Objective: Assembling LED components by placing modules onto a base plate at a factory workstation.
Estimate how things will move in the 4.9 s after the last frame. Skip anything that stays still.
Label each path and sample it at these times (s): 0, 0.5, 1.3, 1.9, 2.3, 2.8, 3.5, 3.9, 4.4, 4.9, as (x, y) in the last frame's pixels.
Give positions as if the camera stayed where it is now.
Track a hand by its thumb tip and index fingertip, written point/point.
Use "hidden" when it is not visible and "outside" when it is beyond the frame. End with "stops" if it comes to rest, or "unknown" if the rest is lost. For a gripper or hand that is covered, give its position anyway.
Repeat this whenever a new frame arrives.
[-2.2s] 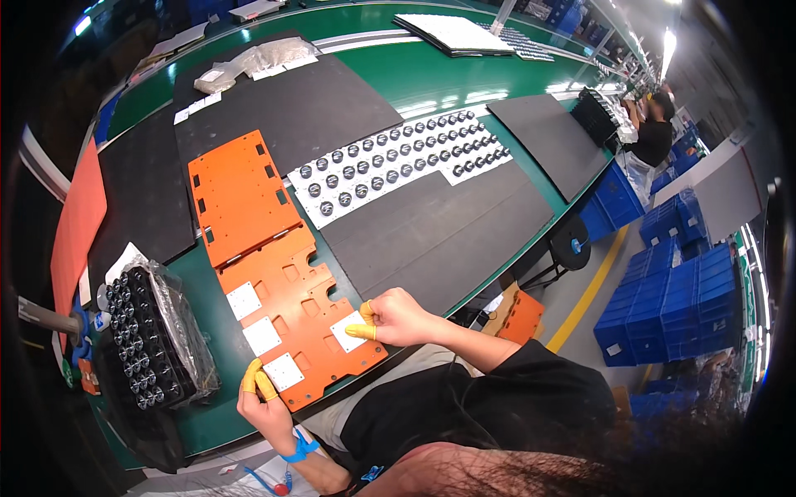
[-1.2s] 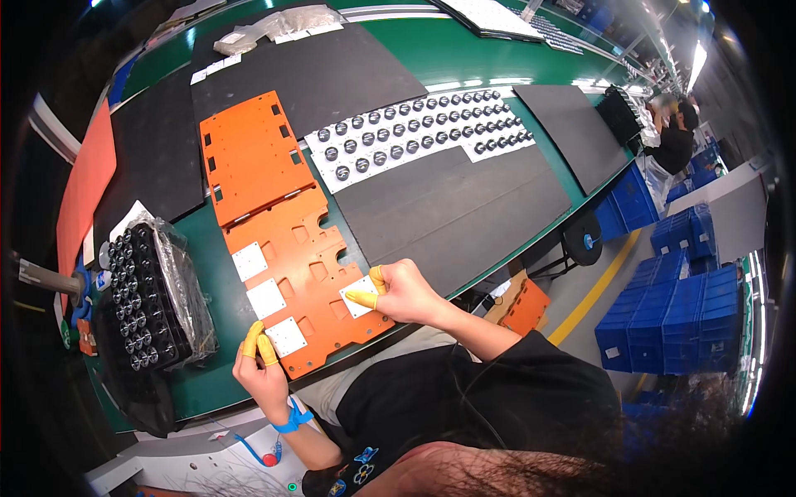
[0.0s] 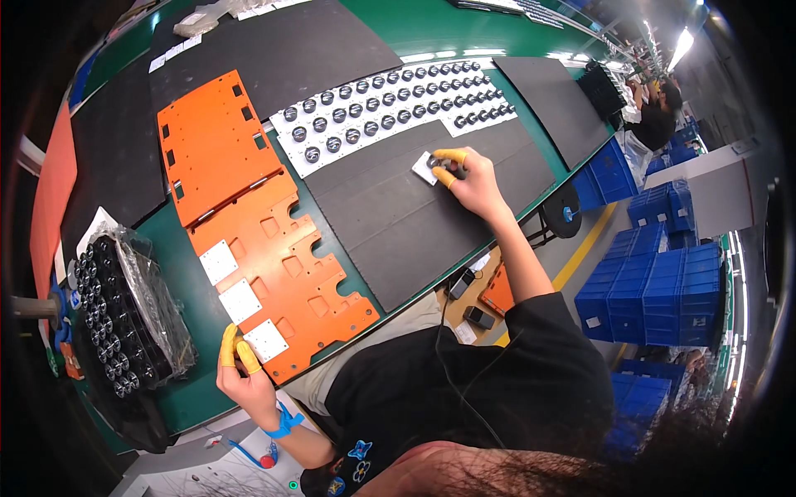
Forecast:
white LED board with black lens: (429, 166) (446, 128) stops
white LED board with black lens: (264, 342) (264, 342) (264, 342) (264, 342) (257, 341) (280, 311) (434, 167) (432, 135) stops
left hand: (239, 342)/(229, 326) (236, 342)/(227, 327) (238, 342)/(228, 327) (246, 338)/(242, 336) (231, 341)/(243, 346) (236, 343)/(243, 344) (240, 341)/(241, 334) (240, 343)/(237, 331) (238, 344)/(235, 333) (244, 338)/(230, 318)
right hand: (438, 171)/(438, 153) (448, 135)/(452, 123) (449, 134)/(455, 119) (325, 313)/(315, 305) (277, 370)/(271, 351) (292, 324)/(300, 313) (438, 171)/(447, 157) (435, 141)/(439, 123) (431, 138)/(432, 121) (302, 287)/(279, 279)

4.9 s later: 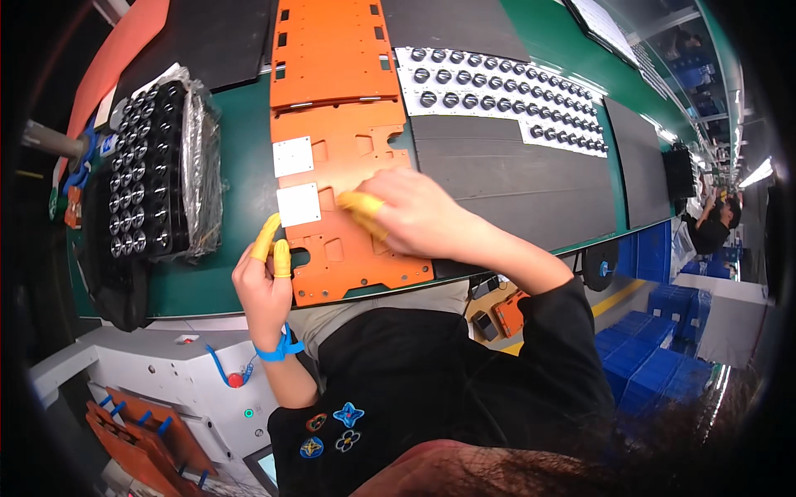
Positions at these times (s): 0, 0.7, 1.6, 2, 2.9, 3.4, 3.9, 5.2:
white LED board with black lens: (298, 204) (313, 189) (513, 140) (512, 132) (513, 129) (523, 130) stops
white LED board with black lens: (292, 157) (292, 157) (292, 157) (292, 157) (292, 157) (282, 156) (361, 141) (504, 129)
right hand: (366, 218)/(349, 200) (328, 213)/(336, 198) (517, 146)/(527, 141) (515, 137)/(524, 134) (503, 134)/(511, 124) (290, 188)/(286, 171) (378, 165)/(378, 156) (505, 134)/(512, 121)

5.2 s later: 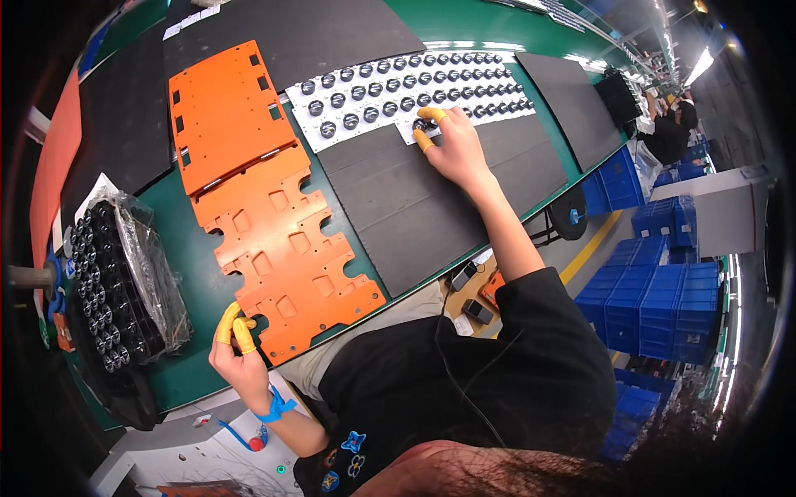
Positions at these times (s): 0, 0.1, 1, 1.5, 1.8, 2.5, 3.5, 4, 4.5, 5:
left hand: (236, 320)/(232, 304) (236, 321)/(232, 305) (237, 319)/(234, 304) (238, 319)/(232, 303) (250, 315)/(241, 301) (236, 275)/(220, 256) (306, 190)/(286, 208) stops
right hand: (419, 132)/(422, 116) (419, 132)/(421, 116) (424, 134)/(423, 120) (421, 135)/(416, 121) (393, 172)/(366, 161) (321, 220)/(306, 217) (330, 227)/(316, 225) (333, 229)/(318, 223) (335, 231)/(319, 226) (334, 236)/(319, 219)

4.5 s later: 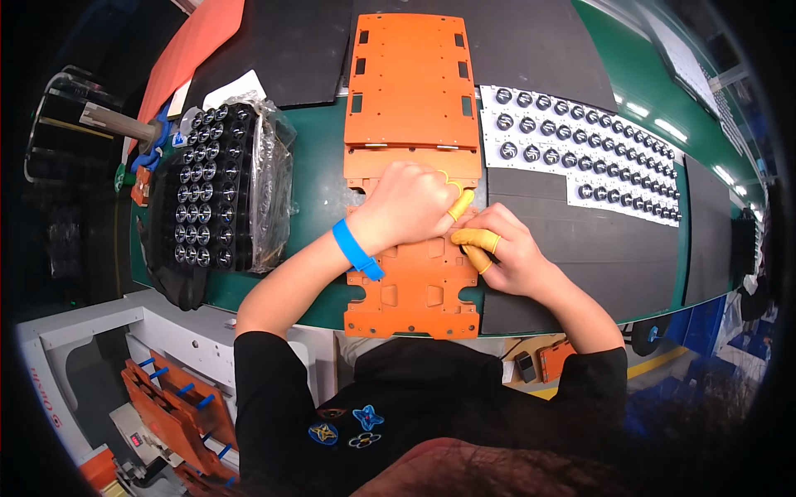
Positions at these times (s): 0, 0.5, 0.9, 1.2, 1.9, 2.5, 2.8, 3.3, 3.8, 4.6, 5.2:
left hand: (462, 198)/(432, 201) (464, 199)/(434, 202) (463, 198)/(431, 202) (464, 197)/(432, 201) (460, 202)/(431, 204) (458, 201)/(429, 203) (460, 199)/(429, 203) (462, 197)/(429, 202) (461, 200)/(432, 203) (466, 205)/(458, 203) (476, 212)/(475, 217)
right hand: (469, 247)/(459, 237) (467, 254)/(464, 234) (562, 459)/(568, 468) (639, 455)/(675, 450) (713, 400)/(702, 446) (698, 415)/(706, 433) (682, 412)/(695, 415) (643, 457)/(659, 464) (560, 465)/(585, 443) (405, 6)/outside outside

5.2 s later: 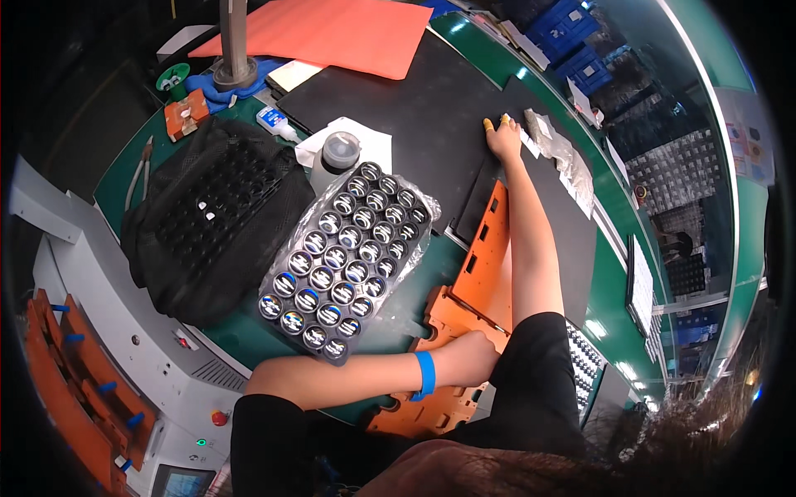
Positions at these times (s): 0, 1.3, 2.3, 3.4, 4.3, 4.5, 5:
white square LED board: (511, 124) (531, 327) hidden (518, 341) (517, 357) stops
round black lens: hidden (417, 195) (415, 180) (514, 337) (492, 349) (490, 348) (485, 353)
left hand: (476, 368)/(472, 370) (530, 323)/(518, 327) (503, 351)/(507, 346) (504, 332)/(515, 328) (494, 358)/(510, 345) stops
right hand: (485, 122)/(503, 120) (538, 333)/(539, 322) (421, 204)/(411, 185) (512, 352)/(528, 340) (498, 365)/(509, 353) (501, 363)/(506, 353) (514, 360)/(502, 359)

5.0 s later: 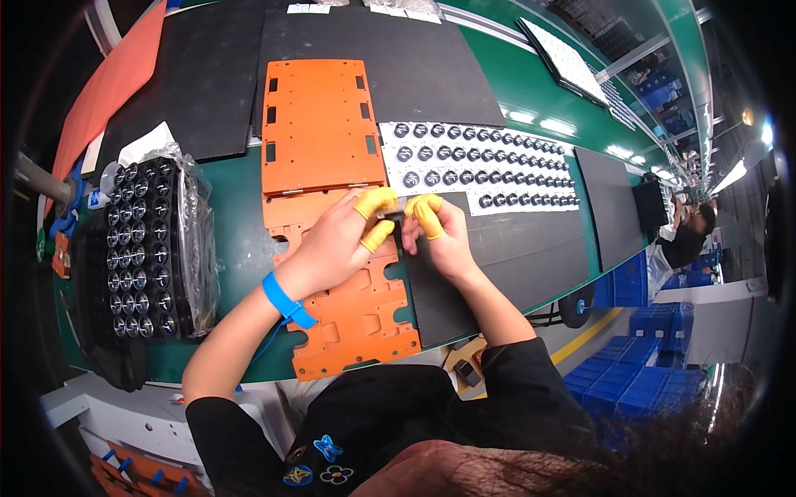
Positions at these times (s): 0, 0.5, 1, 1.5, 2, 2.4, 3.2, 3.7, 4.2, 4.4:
white square LED board: (392, 211) (383, 224) (381, 227) (384, 228) (394, 226) hidden hidden hidden hidden hidden
round black lens: hidden hidden hidden hidden hidden hidden (164, 173) (166, 168) (264, 147) (361, 148)
left hand: (386, 228)/(390, 200) (374, 240)/(382, 211) (372, 239)/(373, 222) (369, 235)/(373, 223) (377, 232)/(382, 221) (386, 234)/(387, 220) (397, 227)/(401, 218) (399, 227)/(400, 216) (389, 222)/(388, 201) (391, 202)/(375, 176)
right hand: (414, 207)/(405, 214) (392, 221)/(392, 227) (388, 230)/(390, 233) (389, 231)/(391, 235) (423, 202)/(418, 196) (399, 205)/(398, 184) (175, 173)/(153, 167) (176, 173)/(159, 163) (278, 155)/(255, 134) (362, 161)/(358, 140)

